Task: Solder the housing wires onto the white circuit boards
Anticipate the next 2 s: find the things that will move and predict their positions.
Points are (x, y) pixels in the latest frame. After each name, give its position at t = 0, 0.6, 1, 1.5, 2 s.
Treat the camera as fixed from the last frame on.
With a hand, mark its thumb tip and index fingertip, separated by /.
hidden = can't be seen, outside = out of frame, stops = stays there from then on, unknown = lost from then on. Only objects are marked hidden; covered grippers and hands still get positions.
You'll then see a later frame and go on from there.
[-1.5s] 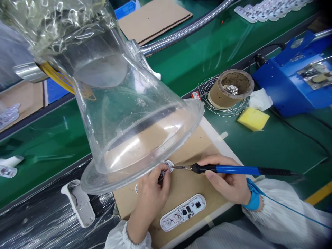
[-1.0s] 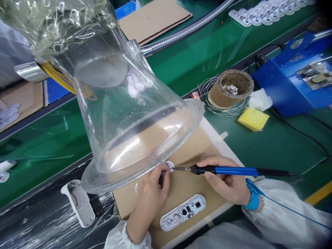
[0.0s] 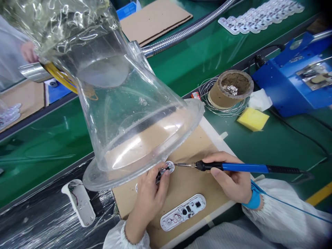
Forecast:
blue soldering iron: (240, 167) (235, 168) (233, 169) (232, 169) (240, 168)
right hand: (208, 165)/(205, 163) (206, 168)/(202, 165) (204, 170)/(199, 166) (203, 170)/(199, 168) (209, 166)/(205, 163)

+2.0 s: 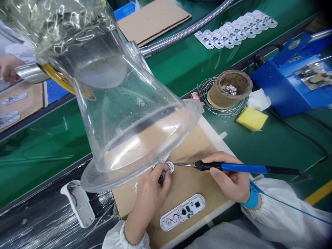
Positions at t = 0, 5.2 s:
blue soldering iron: (239, 168) (244, 112)
left hand: (164, 171)/(168, 173) (128, 66)/(124, 73)
right hand: (208, 166)/(204, 163) (227, 108)/(214, 113)

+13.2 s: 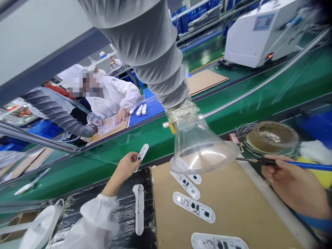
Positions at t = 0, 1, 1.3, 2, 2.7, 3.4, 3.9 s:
blue soldering iron: (296, 165) outside (323, 160) (315, 157) stops
white oval housing with circuit board: (141, 156) (234, 181) (235, 184) (236, 181) stops
left hand: (140, 161)/(139, 158) (229, 187)/(228, 183) (228, 176)/(230, 181) (224, 171)/(226, 177) (231, 177)/(236, 180) (230, 178)/(236, 180) (227, 181)/(237, 183)
right hand: (278, 157)/(272, 162) (300, 154)/(288, 153) (297, 154)/(287, 153) (292, 153)/(283, 152) (293, 153)/(285, 152) (295, 152)/(287, 152) (296, 152)/(287, 152)

